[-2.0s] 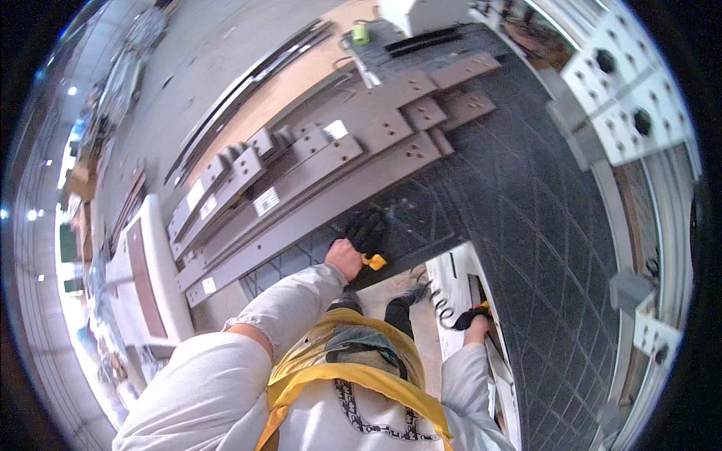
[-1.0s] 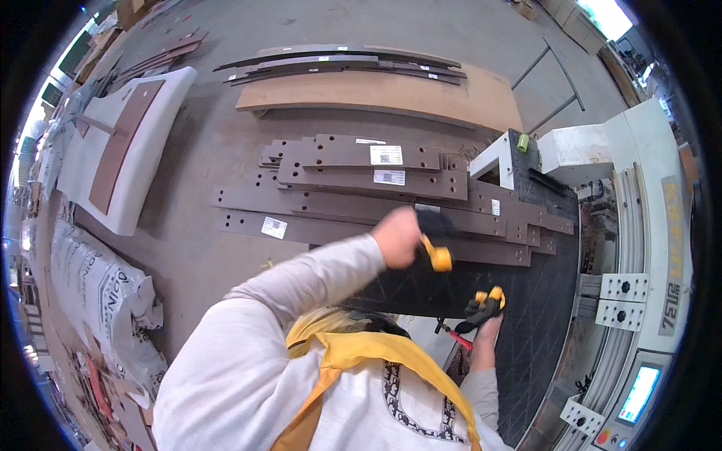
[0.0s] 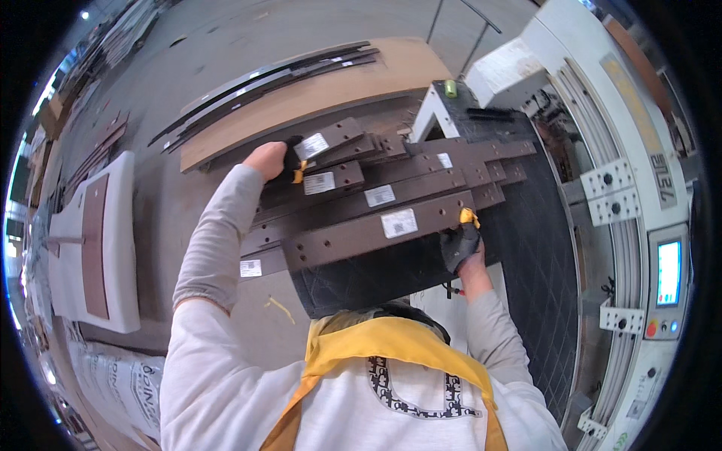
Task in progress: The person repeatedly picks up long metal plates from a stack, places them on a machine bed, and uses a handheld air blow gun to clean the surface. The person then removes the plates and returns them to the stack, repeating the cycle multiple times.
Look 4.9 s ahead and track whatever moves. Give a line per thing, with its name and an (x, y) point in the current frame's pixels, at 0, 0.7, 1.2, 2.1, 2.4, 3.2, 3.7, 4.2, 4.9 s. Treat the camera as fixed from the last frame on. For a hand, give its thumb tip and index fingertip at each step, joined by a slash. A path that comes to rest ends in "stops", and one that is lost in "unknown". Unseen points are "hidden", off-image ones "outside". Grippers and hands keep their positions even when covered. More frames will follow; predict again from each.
red air blow gun: (455, 291) (455, 291) (455, 291) (455, 291) (455, 291) (455, 291) (455, 291) (463, 294) (460, 318)
medium brown labeled plate: (381, 229) (478, 241) (485, 238) (542, 232) stops
left hand: (278, 159)/(279, 157) (399, 261)/(400, 257) (414, 258)/(420, 253) (497, 242)/(495, 239) (503, 234)/(502, 232) (494, 232)/(493, 232) (498, 234)/(496, 233) (490, 240)/(486, 238) (494, 241)/(497, 234)
right hand: (467, 216)/(459, 210) (523, 245)/(518, 248) (531, 323)/(529, 313) (594, 362)/(597, 356) (602, 384)/(605, 377) (626, 412)/(629, 410) (571, 355)/(576, 349) (475, 296)/(474, 299) (460, 316)/(454, 312)

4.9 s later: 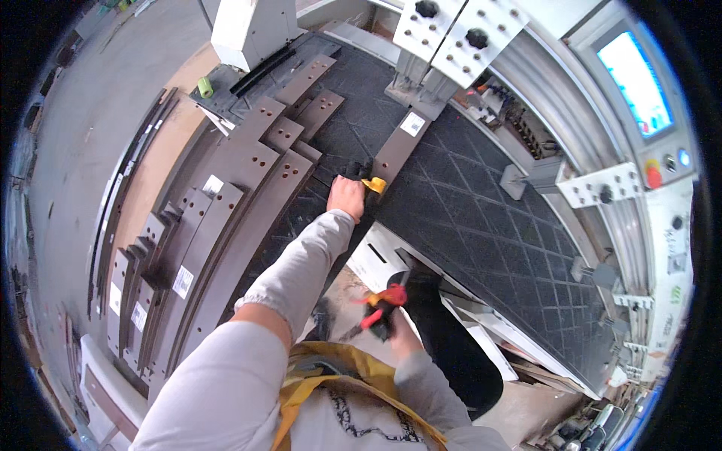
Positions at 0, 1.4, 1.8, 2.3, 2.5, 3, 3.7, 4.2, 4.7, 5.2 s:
red air blow gun: (386, 300) (340, 316) (428, 274) (442, 253) (449, 252) (417, 266) (441, 265) (461, 277) (449, 231) (456, 234)
medium brown labeled plate: (402, 142) (396, 149) (396, 149) (396, 149) (396, 149) (398, 145) (399, 142) (402, 138) (406, 180) (414, 182)
left hand: (359, 195)/(359, 184) (222, 246)/(216, 222) (254, 247)/(255, 214) (333, 250)/(335, 240) (342, 244)/(341, 242) (367, 218)/(364, 216) (369, 195)/(364, 194) (373, 171)/(368, 166) (351, 235)/(348, 234) (383, 212)/(375, 202)
right hand: (384, 299)/(374, 299) (358, 322)/(361, 306) (408, 286)/(411, 277) (424, 269)/(422, 262) (425, 267)/(420, 265) (408, 285)/(415, 278) (422, 275)/(423, 272) (448, 290)/(447, 282) (436, 247)/(438, 249) (441, 247)/(442, 249)

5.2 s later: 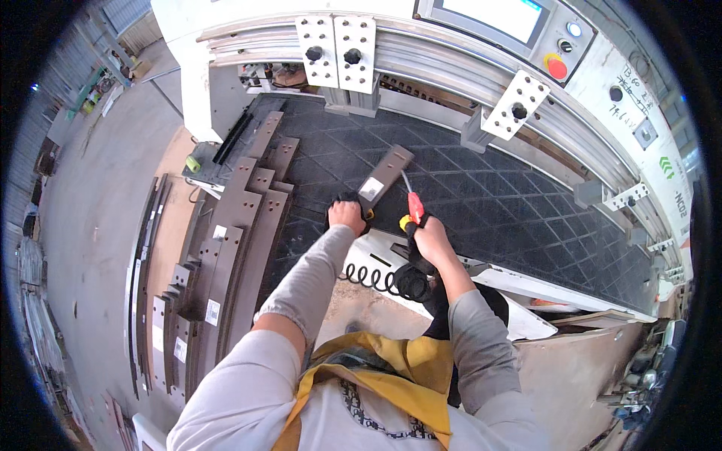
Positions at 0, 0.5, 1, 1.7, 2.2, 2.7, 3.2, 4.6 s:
red air blow gun: (415, 207) (430, 218) (411, 210) (477, 200) (650, 199) (650, 174) (623, 191) (380, 221)
medium brown labeled plate: (376, 184) (379, 170) (329, 160) (347, 153) (354, 149) (347, 151) (345, 150) (311, 175)
left hand: (361, 217)/(353, 212) (394, 224)/(389, 218) (324, 219)/(320, 217) (336, 205)/(333, 202) (332, 203)/(332, 201) (331, 203)/(330, 200) (340, 201)/(339, 200) (361, 298)/(365, 290)
right hand: (408, 223)/(413, 226) (423, 234)/(426, 234) (406, 227)/(407, 227) (465, 216)/(466, 204) (647, 200)/(644, 199) (646, 173)/(644, 171) (623, 202)/(617, 195) (364, 234)/(364, 226)

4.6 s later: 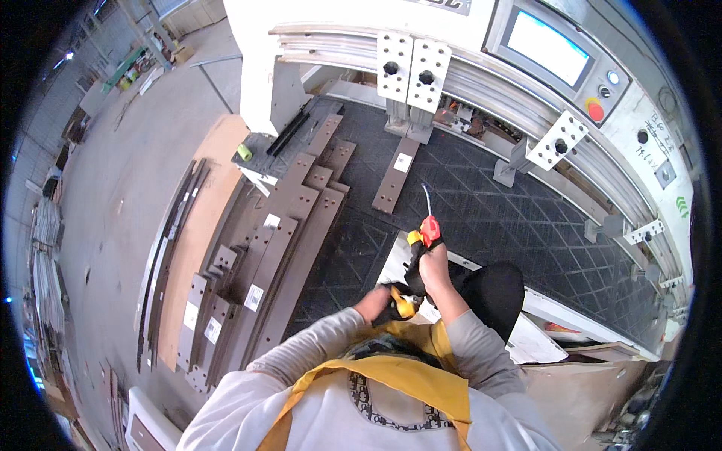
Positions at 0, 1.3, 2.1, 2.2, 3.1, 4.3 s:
red air blow gun: (430, 231) (343, 84) (325, 84) (323, 84) (320, 92) (498, 280)
left hand: (403, 300)/(406, 293) (341, 296)/(340, 296) (341, 303)/(343, 292) (340, 303)/(343, 293) (338, 312)/(337, 311) (387, 223)/(384, 221)
right hand: (414, 241)/(414, 234) (345, 94)/(355, 92) (325, 94)/(336, 89) (323, 94)/(334, 91) (319, 102)/(329, 103) (478, 278)/(476, 277)

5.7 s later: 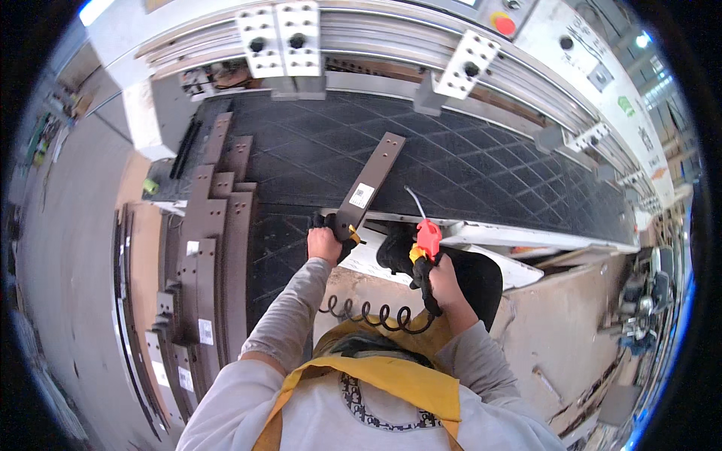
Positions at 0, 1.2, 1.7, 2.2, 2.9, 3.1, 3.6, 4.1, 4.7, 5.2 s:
red air blow gun: (428, 238) (501, 210) (511, 213) (525, 254) (459, 182) (409, 169) (400, 151) (412, 144) (416, 147) (390, 158)
medium brown labeled plate: (369, 184) (467, 170) (467, 170) (491, 186) (500, 197) stops
short brown labeled plate: (159, 372) (159, 372) (159, 372) (159, 372) (159, 372) (159, 372) (166, 363) (166, 341) (299, 202) (282, 203)
short brown labeled plate: hidden hidden hidden hidden hidden hidden hidden (174, 327) (312, 195) (304, 204)
left hand: (336, 238)/(331, 238) (390, 201)/(386, 200) (391, 223)/(391, 219) (443, 198)/(443, 197) (249, 274)/(271, 267) (251, 335)/(242, 320) (179, 403)/(177, 402) (179, 394)/(178, 393) (291, 243)/(291, 241) (282, 250)/(280, 247)
right hand: (420, 259)/(415, 259) (488, 225)/(485, 214) (503, 213)/(496, 213) (515, 255)/(512, 251) (456, 176)/(446, 178) (406, 161)/(395, 164) (397, 143)/(386, 148) (407, 141)/(397, 145) (410, 152)/(402, 153) (389, 170)/(385, 171)

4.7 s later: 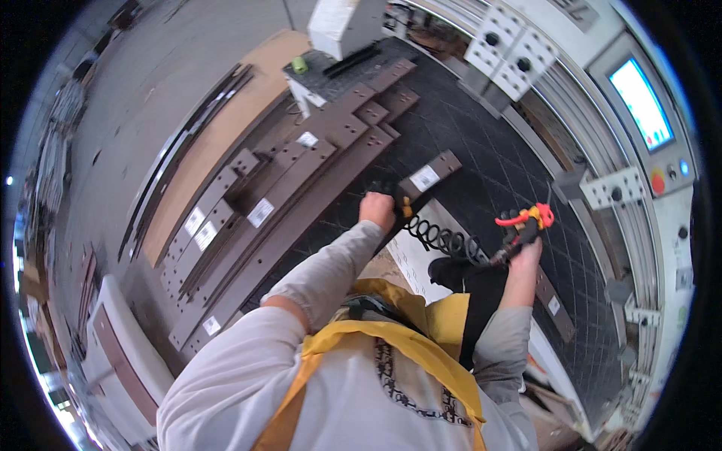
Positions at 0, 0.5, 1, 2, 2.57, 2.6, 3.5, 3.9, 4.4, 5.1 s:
red air blow gun: (538, 216) (518, 208) (509, 212) (501, 258) (504, 259) (511, 260) (671, 314) (543, 281) (465, 229) (413, 182)
short brown labeled plate: (423, 179) (406, 168) (412, 167) (452, 123) (458, 116) (460, 113) (452, 122) stops
short brown labeled plate: (434, 183) (422, 184) (422, 184) (466, 134) (472, 126) (474, 124) (465, 132) stops
left hand: (390, 204)/(391, 202) (376, 202)/(376, 199) (379, 206)/(377, 204) (435, 161)/(452, 150) (447, 143)/(459, 129) (448, 141)/(458, 126) (384, 239)/(378, 238) (386, 242)/(384, 240) (394, 240)/(392, 241) (315, 203)/(318, 188)
right hand: (532, 216)/(525, 211) (511, 216)/(506, 214) (500, 223)/(496, 219) (493, 267)/(488, 261) (488, 271)/(497, 263) (494, 271)/(504, 263) (669, 309)/(666, 307) (544, 292)/(539, 286) (453, 237)/(450, 237) (404, 203)/(402, 192)

